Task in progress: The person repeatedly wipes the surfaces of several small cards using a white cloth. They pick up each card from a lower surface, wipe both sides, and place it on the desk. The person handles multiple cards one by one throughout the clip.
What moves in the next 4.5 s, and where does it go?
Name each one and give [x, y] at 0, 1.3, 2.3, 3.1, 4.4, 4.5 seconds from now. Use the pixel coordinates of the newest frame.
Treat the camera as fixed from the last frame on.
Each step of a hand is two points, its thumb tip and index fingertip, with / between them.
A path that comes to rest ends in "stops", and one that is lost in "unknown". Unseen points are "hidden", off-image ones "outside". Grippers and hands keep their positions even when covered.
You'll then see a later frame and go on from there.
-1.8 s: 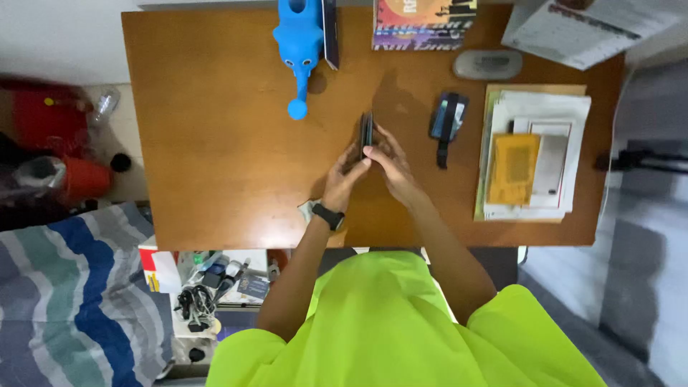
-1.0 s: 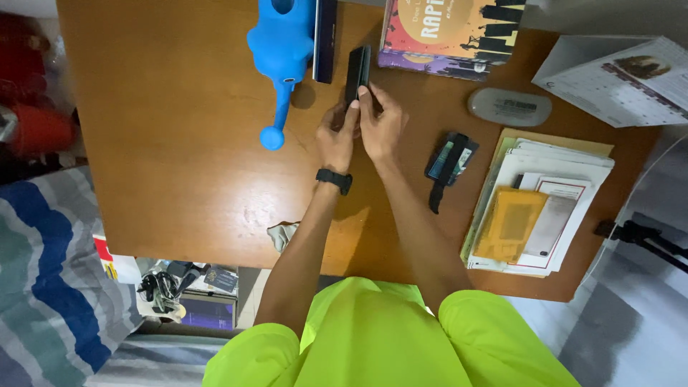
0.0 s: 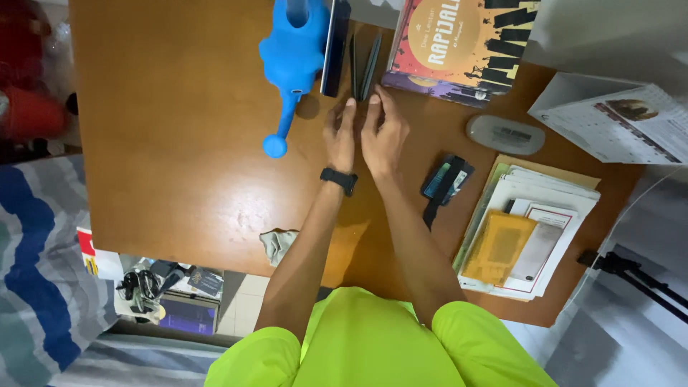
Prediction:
white cloth: [277, 245] [277, 245] [277, 245] [277, 245] [259, 323] [261, 329]
dark card with gold design: [205, 282] [205, 282] [204, 282] [211, 290] [242, 327] [247, 333]
left hand: [354, 96]/[345, 99] [235, 348]/[235, 343] [209, 300]/[201, 292] [204, 303]/[188, 298] [219, 346]/[256, 317] [202, 361]/[251, 330]
right hand: [377, 98]/[377, 85] [252, 370]/[250, 363] [213, 296]/[215, 282] [218, 295]/[218, 294] [244, 378]/[240, 351] outside/[238, 358]

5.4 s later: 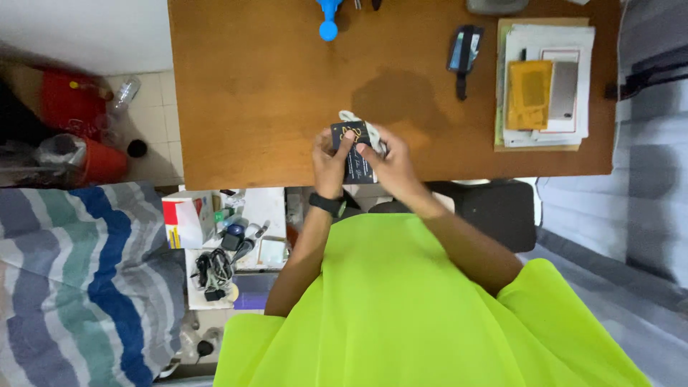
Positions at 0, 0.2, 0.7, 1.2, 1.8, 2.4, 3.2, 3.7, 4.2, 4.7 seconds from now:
white cloth: [365, 129] [347, 135] [375, 132] [453, 110] [436, 77] [381, 91] [368, 102] [400, 85] [364, 98] [380, 112]
dark card with gold design: [353, 153] [347, 151] [372, 150] [408, 112] [408, 105] [396, 110] [384, 92] [375, 113] [361, 128] [337, 109]
left hand: [355, 132]/[343, 130] [334, 128]/[343, 107] [363, 118]/[373, 104] [387, 108]/[387, 108] [385, 100]/[383, 100] [376, 108]/[376, 95] [354, 102]/[369, 100] [374, 110]/[374, 107] [361, 118]/[361, 127] [331, 110]/[331, 112]
right hand: [355, 145]/[360, 126] [350, 175]/[344, 140] [388, 172]/[378, 130] [452, 104]/[458, 87] [458, 72]/[449, 62] [417, 104]/[394, 87] [387, 134]/[385, 134] [410, 86]/[407, 73] [362, 113]/[366, 96] [360, 97]/[367, 97]

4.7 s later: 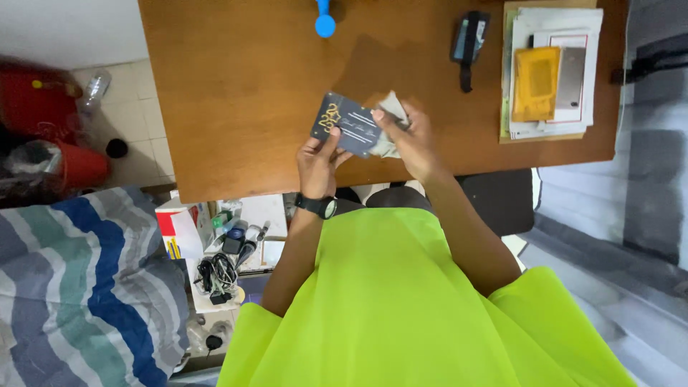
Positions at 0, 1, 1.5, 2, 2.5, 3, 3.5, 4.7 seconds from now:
white cloth: [391, 123] [362, 144] stops
dark card with gold design: [347, 125] [359, 109] [370, 52] [366, 47] [370, 51] stops
left hand: [341, 127]/[340, 128] [350, 106]/[346, 103] [373, 75]/[366, 56] [370, 74]/[360, 51] [344, 171]/[340, 156] [302, 255]/[294, 249] [294, 258]/[278, 253] [287, 264]/[270, 260]
right hand: [373, 112]/[379, 110] [387, 111]/[381, 110] [380, 68]/[385, 60] [378, 74]/[382, 65] [374, 143]/[370, 136] [316, 240]/[314, 239] [288, 247]/[289, 238] [285, 248]/[287, 244]

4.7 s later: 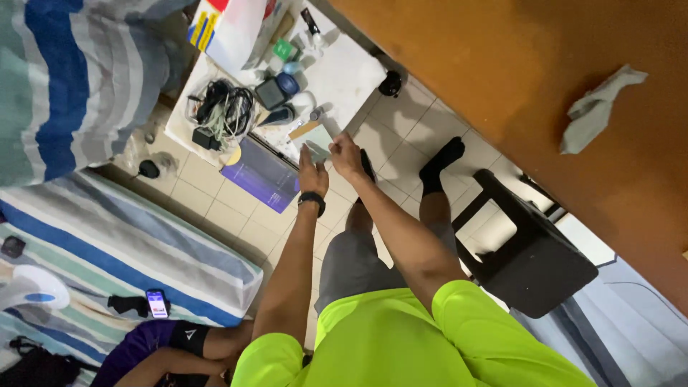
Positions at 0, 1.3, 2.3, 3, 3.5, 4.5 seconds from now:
white cloth: [595, 111] [597, 158] outside outside outside outside
pale green square card: [316, 143] [583, 184] outside outside outside outside
left hand: [319, 163]/[303, 143] [587, 133]/[600, 138] outside outside outside outside
right hand: [330, 143]/[333, 142] [632, 212]/[659, 179] outside outside outside outside

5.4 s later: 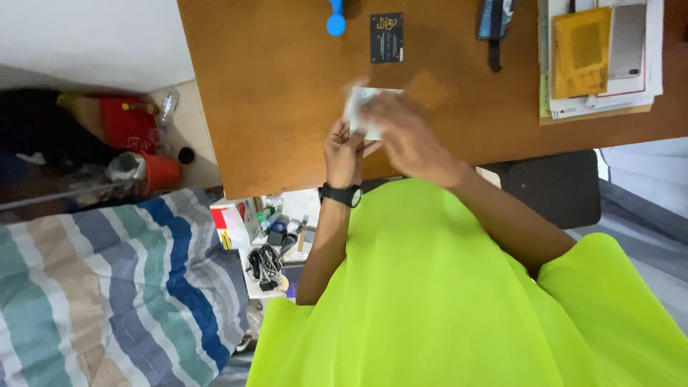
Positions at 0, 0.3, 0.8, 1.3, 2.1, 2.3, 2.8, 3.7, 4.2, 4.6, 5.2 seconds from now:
white cloth: [363, 99] [407, 94] [346, 107] [369, 113] [386, 131] stops
pale green square card: [373, 113] [372, 109] [361, 122] [333, 118] [394, 47] [389, 34] [387, 35] [389, 44] stops
left hand: [366, 127]/[359, 115] [364, 118]/[360, 110] [352, 122]/[349, 113] [329, 125]/[325, 124] [383, 66]/[371, 44] [384, 63]/[375, 40] [386, 68]/[377, 45] [359, 190]/[354, 180] [322, 268]/[317, 261] [325, 251]/[312, 246] [324, 252]/[312, 243]
right hand: [379, 130]/[356, 121] [395, 101]/[390, 87] [373, 109]/[350, 95] [371, 113]/[375, 114] [408, 43]/[411, 32] [409, 41]/[413, 19] [401, 53]/[400, 31] [365, 167]/[359, 162] [335, 263]/[334, 261] [323, 243]/[323, 234] [323, 237]/[324, 235]

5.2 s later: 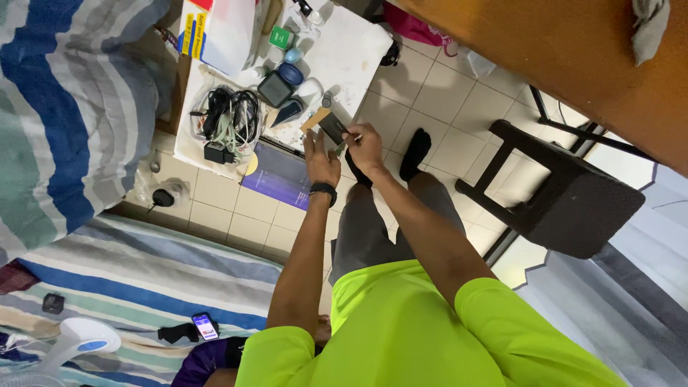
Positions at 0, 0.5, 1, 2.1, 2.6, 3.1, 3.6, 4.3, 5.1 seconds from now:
white cloth: [649, 28] [649, 28] [649, 28] outside outside outside outside outside outside
tan, black and white card: [326, 128] [330, 140] [362, 170] outside outside outside outside hidden hidden
left hand: [330, 151]/[321, 129] [319, 152]/[302, 143] [342, 171]/[336, 167] outside outside outside outside unknown
right hand: [344, 131]/[347, 129] [351, 144]/[354, 142] [388, 179]/[391, 178] outside outside outside outside outside outside

